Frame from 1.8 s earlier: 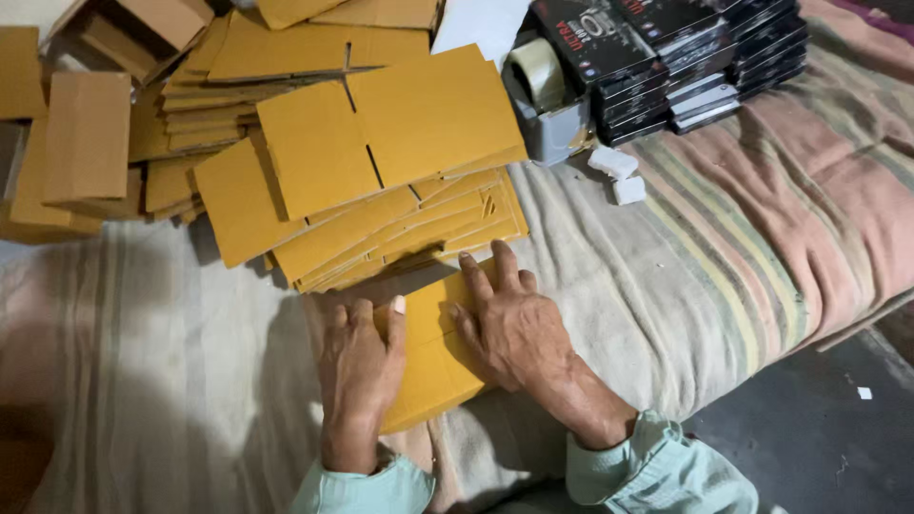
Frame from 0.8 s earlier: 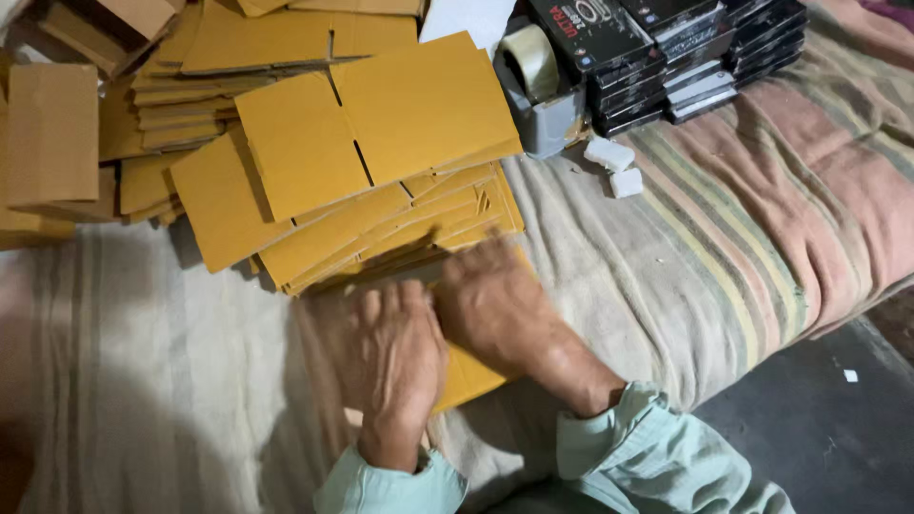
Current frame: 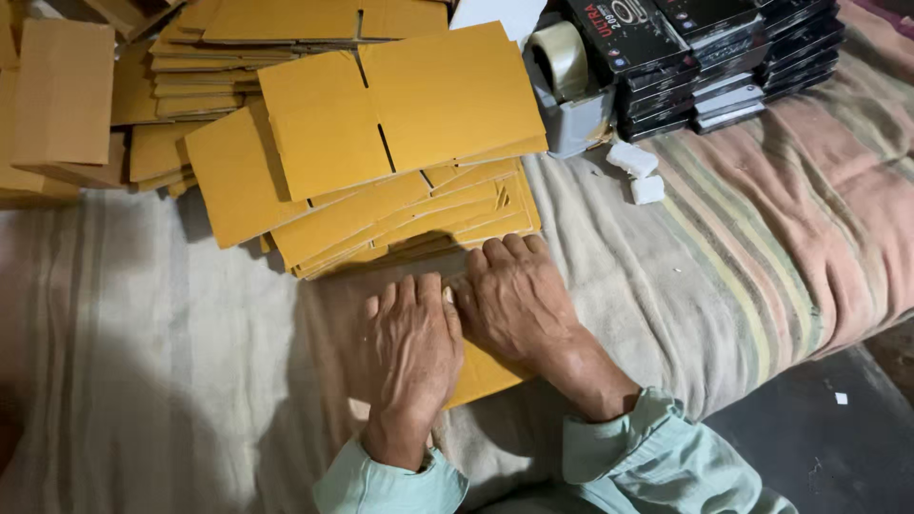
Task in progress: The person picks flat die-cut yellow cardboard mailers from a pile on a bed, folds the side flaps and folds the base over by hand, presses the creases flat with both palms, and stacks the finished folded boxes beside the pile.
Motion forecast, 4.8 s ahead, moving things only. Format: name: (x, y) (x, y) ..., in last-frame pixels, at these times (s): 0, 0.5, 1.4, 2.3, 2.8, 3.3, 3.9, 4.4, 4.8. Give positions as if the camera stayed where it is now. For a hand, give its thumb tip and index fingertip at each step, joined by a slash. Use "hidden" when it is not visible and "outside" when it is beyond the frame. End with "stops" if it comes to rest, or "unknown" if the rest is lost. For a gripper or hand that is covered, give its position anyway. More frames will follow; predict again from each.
left hand: (450, 292)/(438, 291) (444, 296)/(434, 297) (441, 305)/(430, 298) (440, 297)/(428, 289) (440, 306)/(430, 293) (441, 314)/(433, 277) (442, 317)/(436, 284) (435, 298)/(418, 285) (443, 299)/(426, 288)
right hand: (459, 289)/(484, 277) (450, 299)/(471, 285) (442, 306)/(459, 291) (445, 298)/(470, 284) (443, 302)/(463, 287) (447, 307)/(463, 290) (445, 307)/(463, 292) (444, 299)/(470, 285) (456, 289)/(475, 278)

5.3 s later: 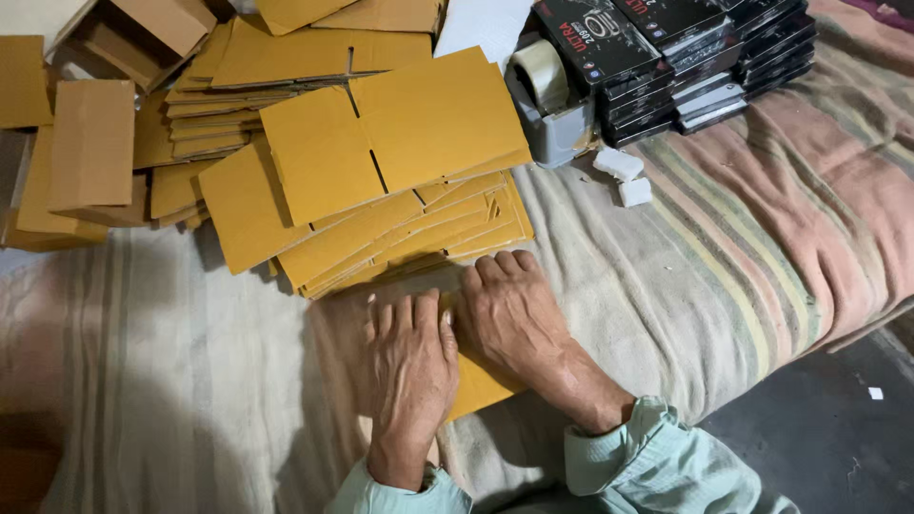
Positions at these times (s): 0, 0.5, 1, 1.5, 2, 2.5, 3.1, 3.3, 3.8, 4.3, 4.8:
left hand: (447, 316)/(434, 291) (433, 306)/(416, 315) (436, 309)/(420, 310) (439, 308)/(409, 309) (440, 296)/(424, 303) (442, 305)/(427, 313) stops
right hand: (458, 308)/(475, 289) (468, 286)/(484, 278) (461, 300)/(475, 285) (465, 292)/(490, 273) (450, 291)/(478, 278) (450, 299)/(479, 288) stops

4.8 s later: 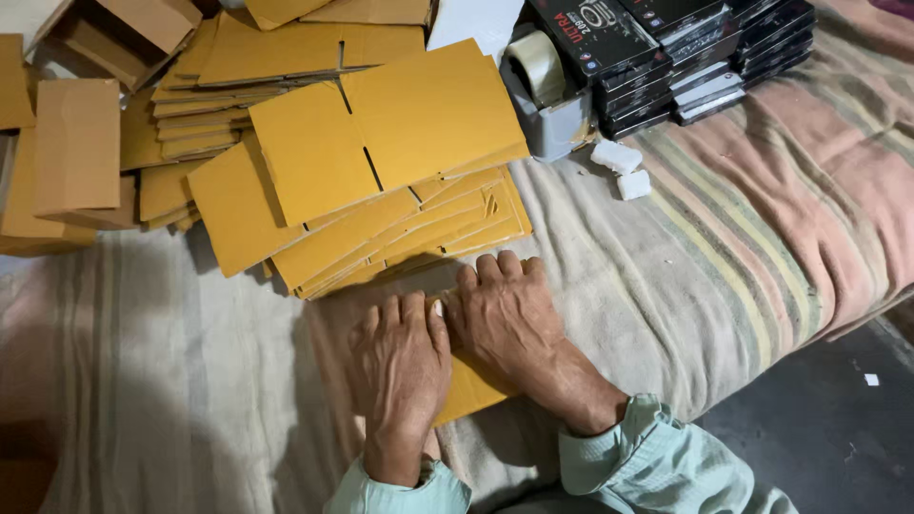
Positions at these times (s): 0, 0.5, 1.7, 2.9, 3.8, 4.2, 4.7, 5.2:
right hand: (451, 301)/(476, 289) (451, 307)/(477, 293) (439, 316)/(454, 299) (444, 313)/(464, 297) (444, 312)/(467, 298) (449, 304)/(471, 293) (463, 301)/(480, 290) (449, 314)/(469, 299)

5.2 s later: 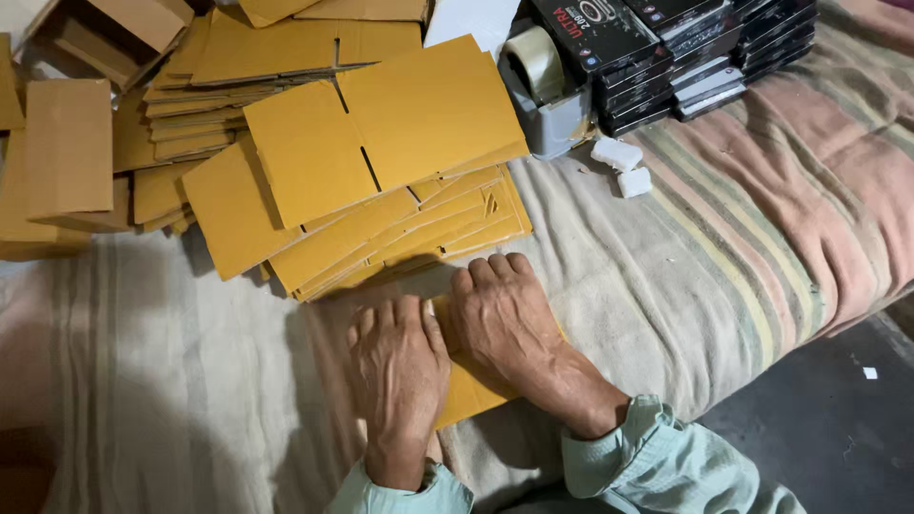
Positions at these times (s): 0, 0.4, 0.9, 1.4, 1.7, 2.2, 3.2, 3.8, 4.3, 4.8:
left hand: (430, 310)/(417, 312) (429, 309)/(419, 312) (433, 308)/(428, 296) (423, 308)/(418, 304) (422, 301)/(413, 308) (426, 297)/(416, 297) (461, 422)/(409, 324) (459, 419)/(388, 332) (460, 416)/(387, 333) (446, 397)/(411, 324)
right hand: (449, 314)/(469, 299) (465, 293)/(475, 284) (460, 303)/(461, 277) (436, 321)/(441, 302) (454, 318)/(461, 284) (459, 423)/(460, 295) (483, 363)/(466, 297) (510, 354)/(491, 290) (522, 350)/(493, 290) (457, 410)/(436, 316)

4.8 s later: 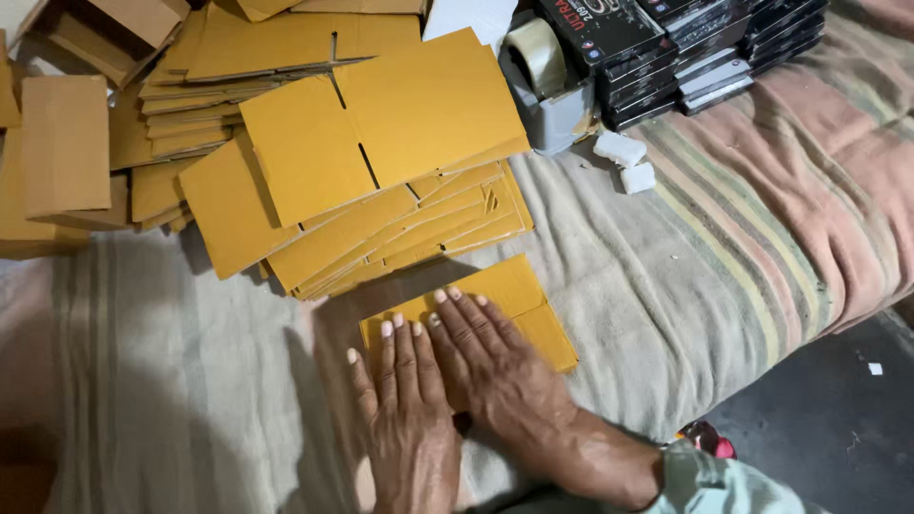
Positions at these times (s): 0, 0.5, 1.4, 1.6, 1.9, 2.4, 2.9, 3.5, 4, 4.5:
left hand: (447, 395)/(411, 323) (450, 412)/(408, 325) (457, 420)/(406, 343) (446, 414)/(395, 350) (478, 408)/(432, 344) (470, 409)/(430, 337) (445, 418)/(370, 348) (461, 415)/(398, 341) (464, 401)/(425, 325) (453, 392)/(422, 321)
right hand: (458, 409)/(436, 314) (464, 387)/(454, 305) (458, 413)/(446, 325) (491, 393)/(482, 308) (468, 407)/(456, 329) (515, 376)/(484, 309) (539, 355)/(511, 295) (532, 354)/(489, 302) (494, 385)/(471, 313) (469, 393)/(445, 322)

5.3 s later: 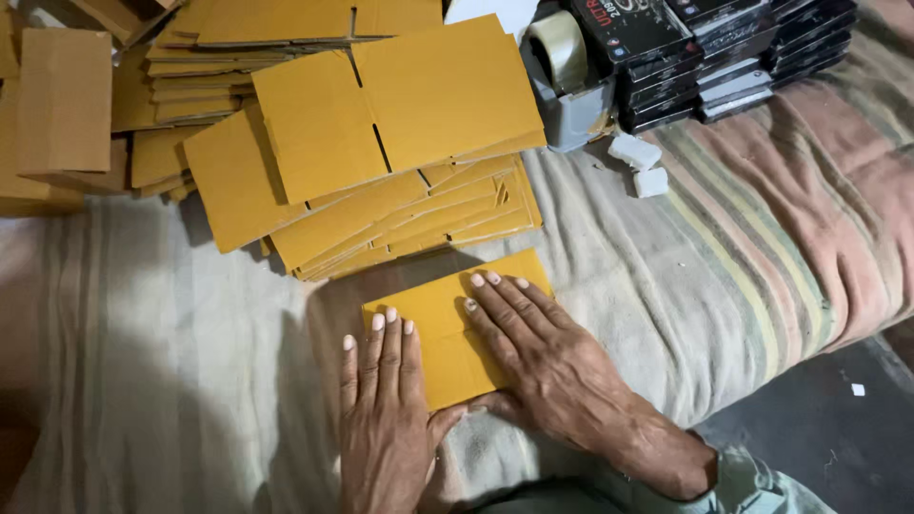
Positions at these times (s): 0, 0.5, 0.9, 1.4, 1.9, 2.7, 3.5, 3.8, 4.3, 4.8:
left hand: (469, 406)/(401, 321) (446, 391)/(400, 329) (439, 317)/(406, 275) (422, 323)/(389, 275) (420, 323)/(391, 275) (435, 299)/(403, 300) (417, 299)/(400, 290) (413, 301)/(398, 293) (426, 299)/(392, 284) (432, 317)/(400, 280)
right hand: (475, 406)/(474, 299) (496, 363)/(504, 289) (470, 317)/(479, 251) (460, 315)/(464, 253) (472, 318)/(474, 249) (472, 289)/(508, 266) (476, 279)/(500, 272) (474, 275)/(497, 267) (478, 298)/(484, 249) (478, 295)/(497, 271)

